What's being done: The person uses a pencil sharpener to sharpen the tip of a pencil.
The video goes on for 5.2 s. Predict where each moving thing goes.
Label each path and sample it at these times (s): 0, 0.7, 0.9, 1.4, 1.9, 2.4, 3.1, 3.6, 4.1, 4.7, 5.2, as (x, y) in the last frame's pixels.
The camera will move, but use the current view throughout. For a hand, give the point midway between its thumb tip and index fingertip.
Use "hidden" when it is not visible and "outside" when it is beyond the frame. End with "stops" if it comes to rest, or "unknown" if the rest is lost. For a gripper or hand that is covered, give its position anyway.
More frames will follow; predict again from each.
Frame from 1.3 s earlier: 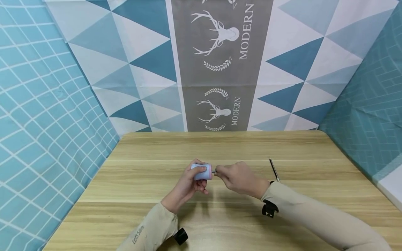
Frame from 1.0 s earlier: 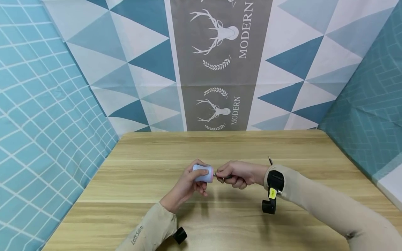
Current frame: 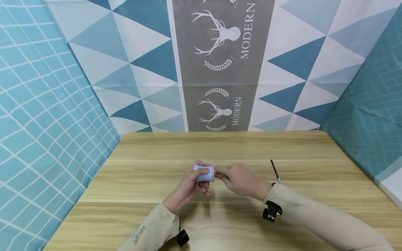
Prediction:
teal and black pencil: (227, 174) (228, 175) (227, 173) (228, 175) (229, 179) (227, 173) (230, 183) (228, 174) (229, 179) stops
right hand: (213, 177) (216, 179) (219, 174) (217, 179) (218, 181) (219, 174) (220, 183) (220, 176) (220, 181) (219, 183) (227, 183)

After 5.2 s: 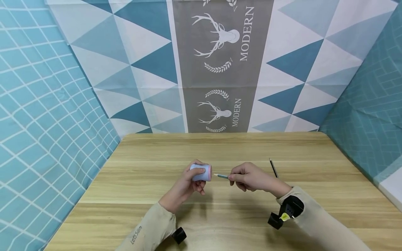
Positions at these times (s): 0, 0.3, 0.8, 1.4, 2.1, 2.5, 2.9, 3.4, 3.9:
right hand: (227, 184) (228, 182) (219, 180) (220, 174) (218, 183) (221, 176) (219, 181) stops

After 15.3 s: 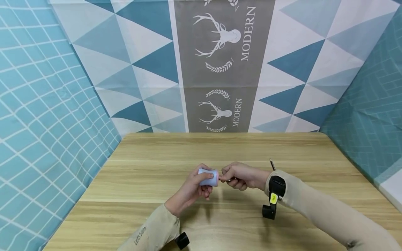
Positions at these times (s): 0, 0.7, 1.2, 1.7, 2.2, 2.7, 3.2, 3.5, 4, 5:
light blue pencil sharpener with pink end: (208, 177) (204, 173) (207, 176) (206, 175) (201, 171) (201, 171) (201, 171) (201, 170) (202, 169) hidden
teal and black pencil: (231, 179) (227, 173) (230, 179) (228, 176) (233, 175) (249, 160) (261, 166) (261, 170) stops
left hand: (208, 175) (204, 170) (208, 174) (206, 171) (201, 169) stops
right hand: (222, 179) (218, 176) (220, 181) (219, 182) (230, 179) (245, 163) (256, 168) (256, 172) (255, 173) unknown

